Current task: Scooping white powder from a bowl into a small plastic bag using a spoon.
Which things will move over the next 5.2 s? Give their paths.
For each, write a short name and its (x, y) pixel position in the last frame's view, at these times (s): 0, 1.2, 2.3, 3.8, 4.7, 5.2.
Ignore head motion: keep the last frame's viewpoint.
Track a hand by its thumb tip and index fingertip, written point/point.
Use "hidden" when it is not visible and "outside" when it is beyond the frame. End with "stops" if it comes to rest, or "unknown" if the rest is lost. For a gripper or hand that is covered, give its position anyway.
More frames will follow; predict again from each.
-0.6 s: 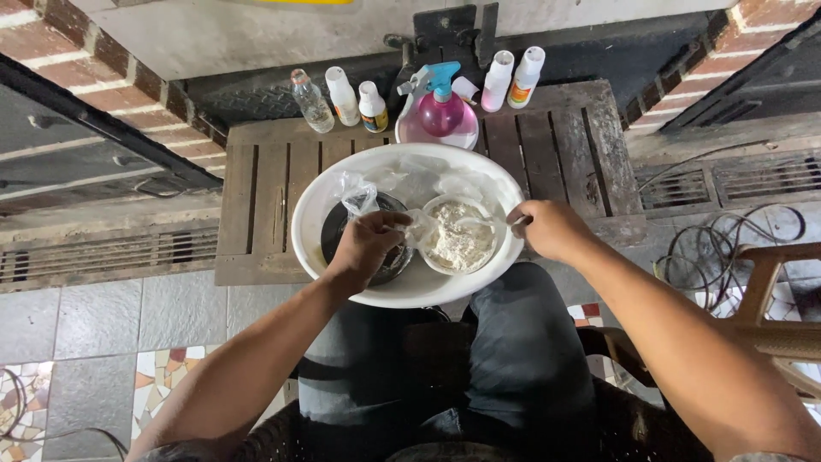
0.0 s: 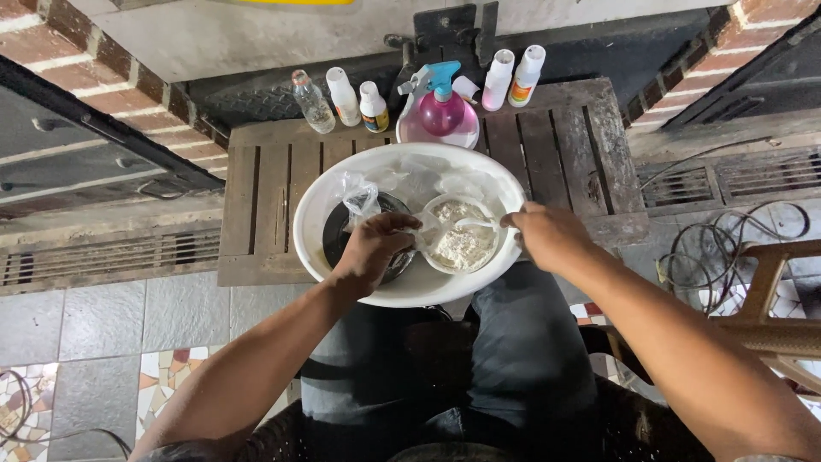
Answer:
small clear plastic bag: (427, 231) (435, 239) stops
white plastic spoon: (482, 223) hidden (501, 228) stops
left hand: (413, 239)/(419, 219) (419, 249)/(428, 233) (427, 257)/(418, 256) (423, 247)/(426, 249) (424, 252)/(434, 242) (423, 253)/(431, 234)
right hand: (505, 226)/(509, 227) (462, 236)/(457, 211) (453, 247)/(451, 240) (444, 250)/(442, 253) (453, 255)/(452, 253) (444, 272)/(450, 275)

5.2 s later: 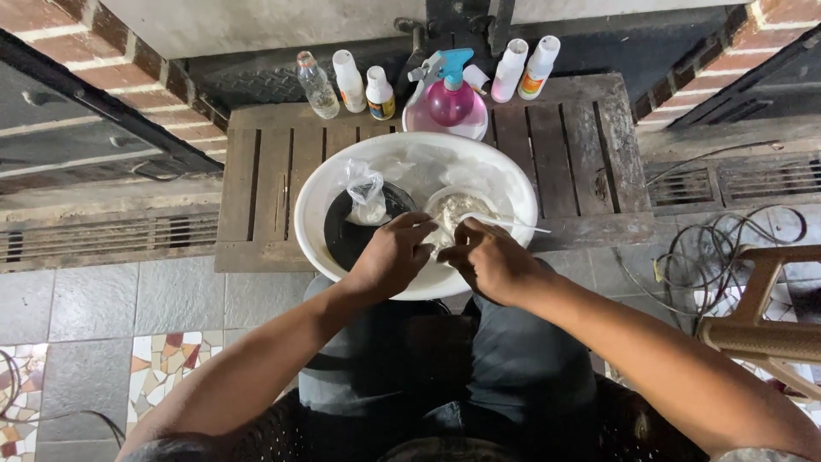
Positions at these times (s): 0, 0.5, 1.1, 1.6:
small clear plastic bag: (440, 236) (403, 223) (403, 223) (410, 223)
white plastic spoon: (508, 223) (491, 221) (488, 217) (475, 217)
left hand: (428, 245)/(437, 226) (393, 225)/(398, 205) (398, 228)/(401, 205) (392, 222)/(405, 210)
right hand: (448, 265)/(454, 268) (513, 237)/(516, 223) (510, 218)/(522, 227) (500, 222)/(477, 209)

